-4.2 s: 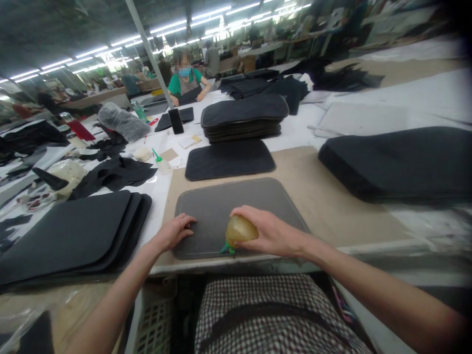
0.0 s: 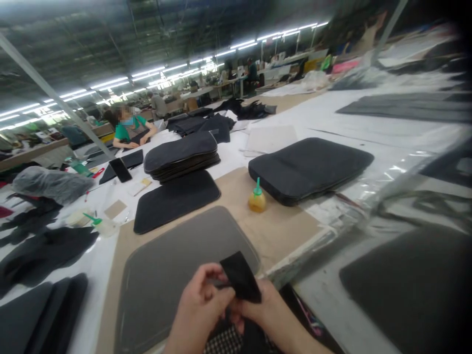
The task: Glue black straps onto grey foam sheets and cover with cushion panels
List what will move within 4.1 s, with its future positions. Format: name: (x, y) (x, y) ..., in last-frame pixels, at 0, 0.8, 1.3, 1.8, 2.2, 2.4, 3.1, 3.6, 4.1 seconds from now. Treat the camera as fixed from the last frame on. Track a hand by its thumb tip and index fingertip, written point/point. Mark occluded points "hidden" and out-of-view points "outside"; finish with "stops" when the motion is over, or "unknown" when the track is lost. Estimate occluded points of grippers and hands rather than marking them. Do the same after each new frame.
black strap: (237, 275) (220, 258) (218, 255) (219, 257) (218, 250) stops
black strap: (246, 284) hidden hidden hidden (231, 258) (228, 258) (225, 266) (220, 294) (232, 281)
left hand: (228, 284)/(221, 274) (197, 224)/(199, 231) (198, 218)/(195, 223) (198, 218)/(195, 222) (202, 220)/(205, 220) (203, 226)/(206, 222) (207, 229)/(205, 220) (208, 229)/(204, 220) (193, 228)/(197, 223)

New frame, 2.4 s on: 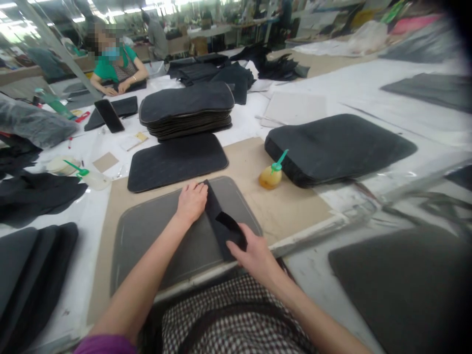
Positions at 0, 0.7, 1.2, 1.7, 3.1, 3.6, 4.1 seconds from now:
black strap: (233, 230) (228, 236) (220, 260) (250, 262) (155, 240) (153, 241) (148, 247)
left hand: (208, 194)/(210, 190) (212, 197)/(210, 188) (212, 198)/(209, 188) (202, 196)/(205, 190) (149, 201)/(144, 208) (149, 204)/(150, 203) (150, 215)/(151, 207)
right hand: (232, 241)/(231, 227) (229, 245)/(227, 230) (240, 262)/(231, 260) (234, 255)/(224, 271) (165, 264)/(156, 257) (156, 266)/(152, 261) (148, 279)/(147, 276)

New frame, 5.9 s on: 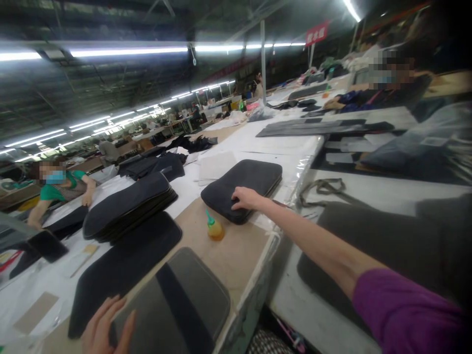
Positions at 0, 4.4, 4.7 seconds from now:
black cushion panel with printed lettering: (245, 185) outside outside
right hand: (233, 207)/(234, 201) (202, 309)/(201, 258) (187, 297)/(186, 284)

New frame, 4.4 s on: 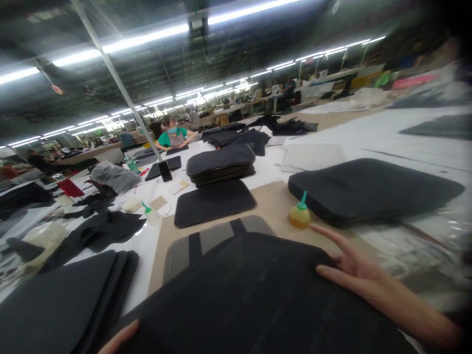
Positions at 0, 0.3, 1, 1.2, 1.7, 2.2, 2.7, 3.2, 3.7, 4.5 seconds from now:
black cushion panel with printed lettering: (254, 305) (237, 282) (220, 254) (222, 263) (223, 263) (225, 264) (226, 264) (229, 262) (231, 262) (228, 264)
right hand: (321, 264)/(307, 229) (287, 249)/(278, 241) (269, 239)/(266, 234) (270, 247)/(268, 241) (272, 251)/(268, 241) (274, 255)/(270, 244) (274, 255)/(270, 245) (273, 256)/(270, 245) (274, 255)/(271, 242) (281, 246)/(279, 236)

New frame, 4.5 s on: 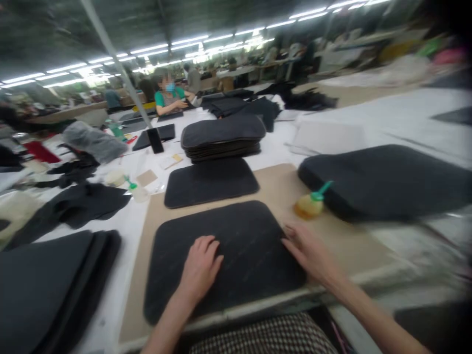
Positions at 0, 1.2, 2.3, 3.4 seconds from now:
left hand: (222, 256)/(222, 244) (207, 257)/(209, 248) (207, 262)/(206, 240) (208, 263)/(206, 239)
right hand: (289, 240)/(286, 228) (279, 237)/(283, 225) (283, 236)/(284, 224) (263, 260)/(261, 234)

